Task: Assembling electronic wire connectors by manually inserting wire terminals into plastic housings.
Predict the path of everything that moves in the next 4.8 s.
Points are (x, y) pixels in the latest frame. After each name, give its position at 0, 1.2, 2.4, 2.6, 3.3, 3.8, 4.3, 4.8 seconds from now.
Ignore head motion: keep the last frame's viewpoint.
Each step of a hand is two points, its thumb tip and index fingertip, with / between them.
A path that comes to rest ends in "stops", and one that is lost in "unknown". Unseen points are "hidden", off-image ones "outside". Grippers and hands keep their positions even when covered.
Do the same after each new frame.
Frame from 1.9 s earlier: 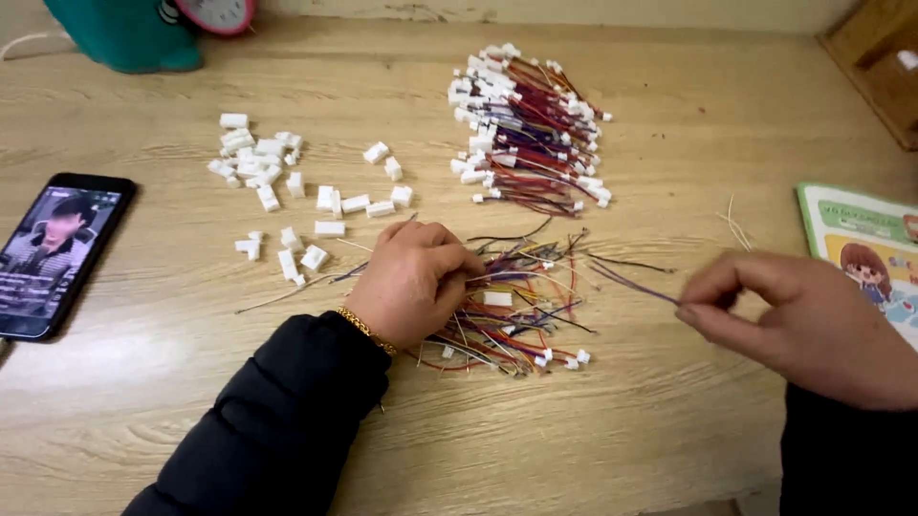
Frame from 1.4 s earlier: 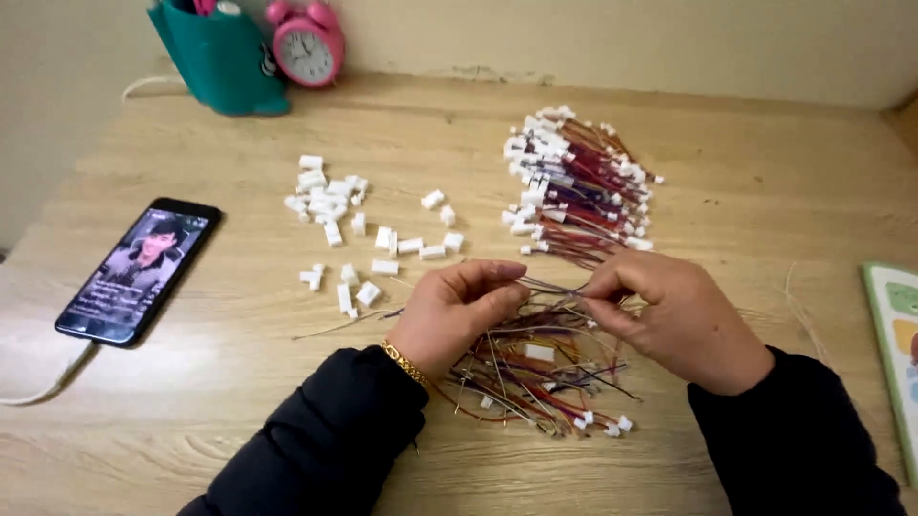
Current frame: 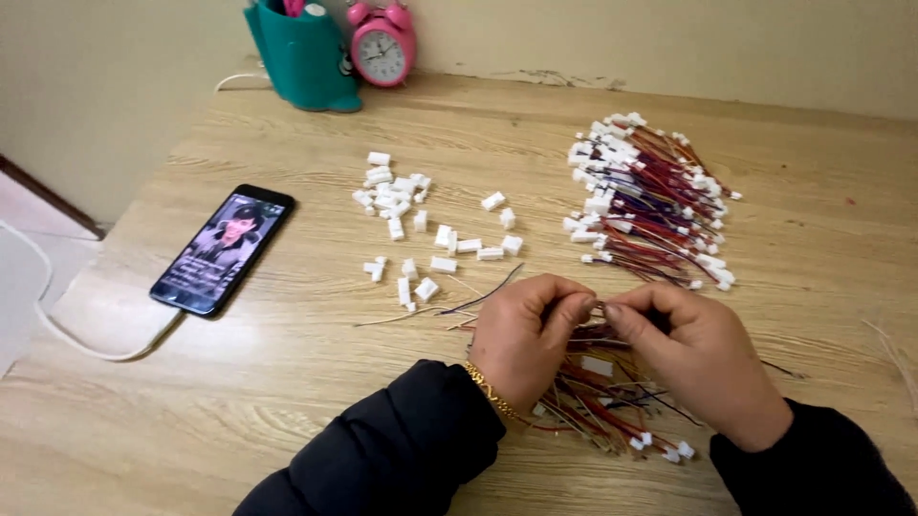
purple wire pair with white plug: (600, 304) (618, 309) (637, 319) (635, 320) (630, 319) (628, 322) (630, 313) (630, 321)
small white connector housing: (380, 261) hidden (609, 310) (609, 313) (604, 312) (602, 315) (597, 303) (604, 313)
left hand: (586, 297)/(589, 304) (385, 259)/(372, 260) (597, 303)/(617, 299) (596, 305)/(612, 306) (593, 305)/(609, 305) (593, 305)/(608, 309) (585, 295)/(602, 298) (596, 302)/(613, 306)
right hand: (612, 316)/(608, 318) (626, 319)/(629, 332) (650, 331)/(649, 341) (649, 330)/(650, 346) stops

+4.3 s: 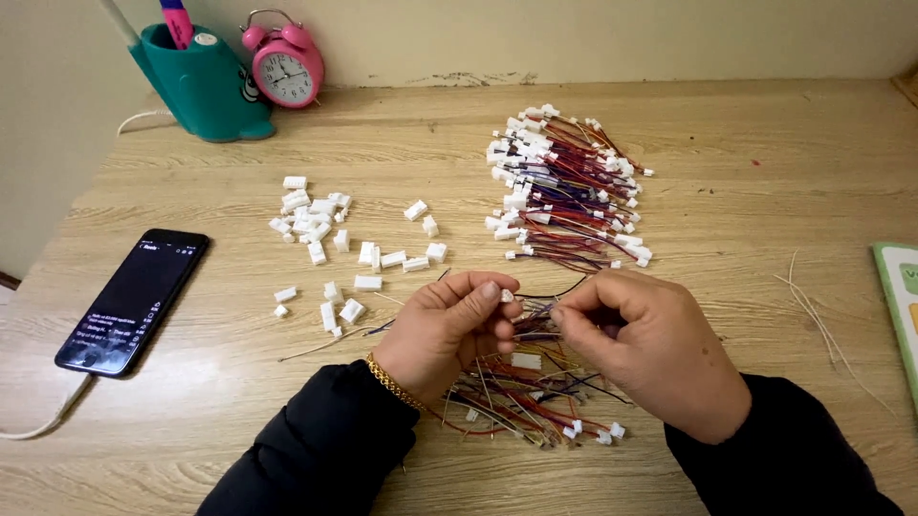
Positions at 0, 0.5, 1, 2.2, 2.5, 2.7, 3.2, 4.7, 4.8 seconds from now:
purple wire pair with white plug: (539, 300) (539, 308) (539, 310) (542, 299) (545, 300) (541, 307) (541, 312) (536, 320) (536, 321)
small white connector housing: (508, 295) (514, 304) (515, 305) (520, 309) (521, 310) (519, 307) (520, 313) (516, 320) (515, 319)
left hand: (495, 289)/(514, 289) (505, 295)/(523, 296) (507, 296)/(525, 298) (522, 308)/(524, 317) (511, 303)/(523, 301) (508, 301)/(520, 302) (510, 303)/(522, 308) stops
right hand: (560, 317)/(564, 331) (556, 319)/(561, 334) (557, 317)/(566, 330) (559, 302)/(563, 317) (561, 307)/(568, 322) (554, 324)/(557, 331) (558, 326)/(560, 332) (541, 354)/(544, 341) (539, 352)/(539, 339)

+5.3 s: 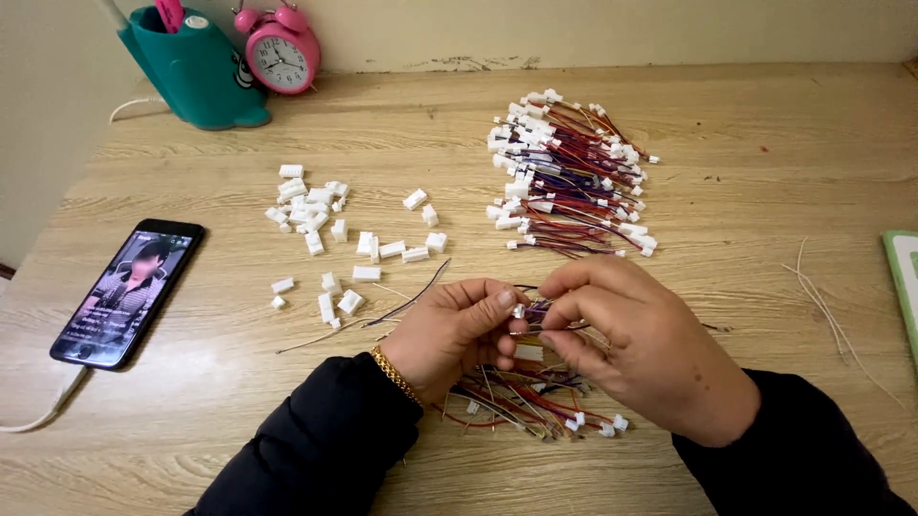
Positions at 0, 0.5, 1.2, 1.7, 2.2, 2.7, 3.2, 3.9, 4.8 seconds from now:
purple wire pair with white plug: (542, 311) (544, 313) (544, 314) (540, 312) (548, 298) (562, 247) (555, 259) hidden hidden
small white connector housing: (519, 311) (520, 313) (520, 314) (521, 312) (513, 299) (512, 246) stops
red and purple wire pair with white plug: hidden hidden hidden hidden hidden (538, 401) (538, 401) (538, 401) (573, 419)
red and black wire pair with white plug: (591, 413) (591, 413) (591, 413) (591, 413) (591, 413) (591, 413) (591, 413) (613, 398) (609, 401)
left hand: (513, 300)/(520, 307) (512, 301)/(525, 308) (514, 301)/(525, 310) (514, 301)/(523, 309) (506, 287)/(511, 296) (484, 258)/(493, 257) (505, 291)/(519, 284) (538, 367)/(541, 360) (541, 369)/(549, 361)
right hand: (550, 333)/(552, 328) (557, 325)/(561, 329) (562, 320)/(562, 327) (555, 310)/(553, 325) (538, 316)/(548, 279) (571, 243)/(574, 237) (614, 453)/(613, 418) (648, 418)/(640, 403) (613, 442)/(614, 429)

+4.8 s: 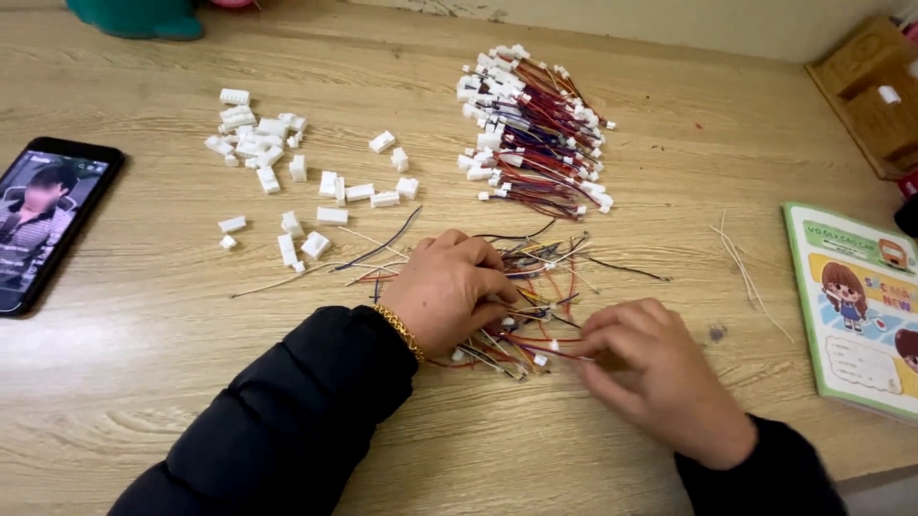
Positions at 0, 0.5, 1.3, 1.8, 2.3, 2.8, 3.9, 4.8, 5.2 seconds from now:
red and purple wire pair with white plug: (545, 348) (584, 227) (468, 216) (503, 217) (509, 212) (492, 218) (510, 215) (531, 204) (533, 207)
small white connector housing: (298, 267) (298, 267) (298, 267) (298, 267) (298, 267) (298, 267) hidden hidden (475, 212)
left hand: (509, 309)/(516, 301) (518, 264)/(512, 232) (504, 222)/(507, 227) (466, 190)/(473, 204) (460, 189)/(462, 198) (487, 216)/(489, 219) (298, 257)/(301, 252) (480, 211)/(487, 181) (484, 225)/(485, 203)
right hand: (577, 369)/(578, 358) (657, 254)/(651, 267) (535, 239)/(518, 248) (548, 232)/(541, 236) (557, 224)/(546, 224) (507, 213)/(499, 217) (514, 226)/(505, 225) (529, 224)/(523, 219) (529, 228)/(523, 221)

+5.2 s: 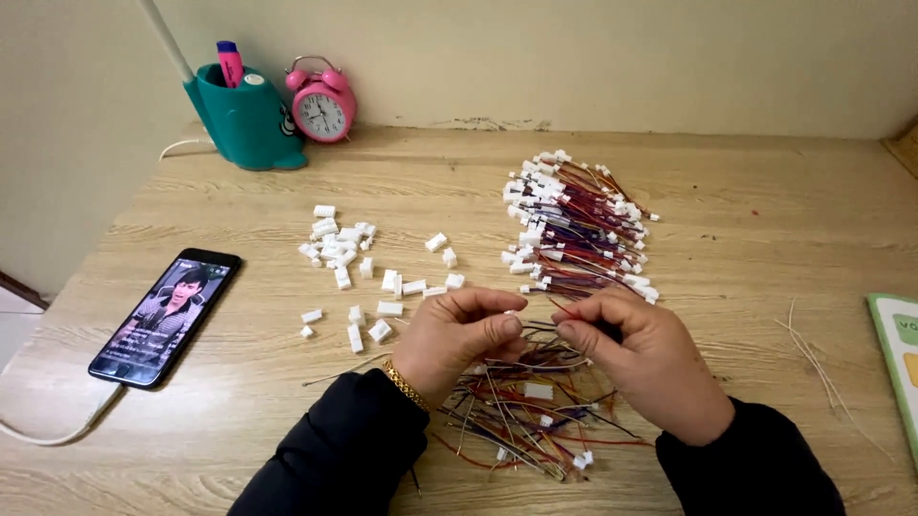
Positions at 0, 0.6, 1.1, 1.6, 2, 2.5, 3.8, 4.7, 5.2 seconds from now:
red and purple wire pair with white plug: (564, 311) (554, 322) (555, 327) (554, 327) (555, 328) (554, 330) (568, 344) (562, 329) (560, 333)
small white connector housing: (511, 314) (520, 315) (524, 321) (527, 323) stops
left hand: (518, 327)/(521, 305) (510, 316)/(529, 305) (518, 322)/(531, 312) (520, 325)/(533, 314) (521, 327)/(534, 316) (523, 328)/(536, 318) (524, 333)/(537, 322) (518, 324)/(528, 315) (524, 333)/(529, 311)
right hand: (561, 331)/(556, 322) (562, 323)/(562, 334) (564, 328)/(561, 333) (564, 329)/(560, 333) (565, 334)/(566, 335) (562, 334)/(566, 335) (556, 341)/(562, 347) (582, 318)/(565, 302) (571, 322)/(567, 334)

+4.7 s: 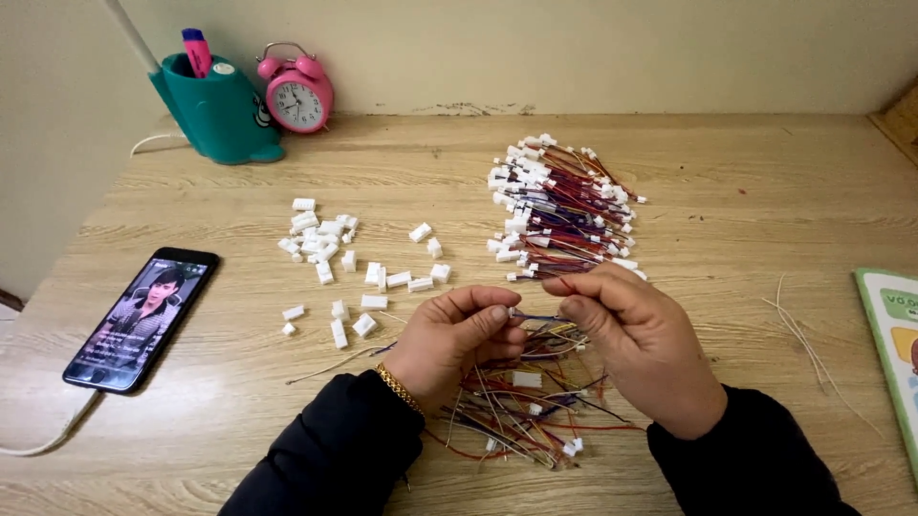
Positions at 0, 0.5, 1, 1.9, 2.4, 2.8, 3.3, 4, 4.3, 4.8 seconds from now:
red and purple wire pair with white plug: (548, 315) (546, 319) (543, 327) (543, 329) (543, 330) (545, 330) (542, 329) (544, 284) (554, 281) (547, 291)
small white connector housing: (512, 311) (516, 316) (522, 321) (523, 323) (524, 324) (528, 324) (517, 304) (503, 276) stops
left hand: (504, 313)/(515, 303) (510, 321)/(515, 299) (513, 323)/(518, 300) (515, 328)/(520, 304) (517, 327)/(522, 303) (520, 329)/(526, 307) (524, 329)/(528, 320) (489, 293)/(491, 275) (477, 294)/(480, 270) (493, 306)/(499, 284)
right hand: (567, 304)/(550, 288) (556, 308)/(553, 321) (548, 322)/(555, 339) (554, 328)/(560, 342) (553, 329)/(563, 344) (553, 328)/(566, 342) (546, 327)/(557, 347) (568, 297)/(562, 295) (570, 271)/(576, 247) (586, 368)/(582, 353)

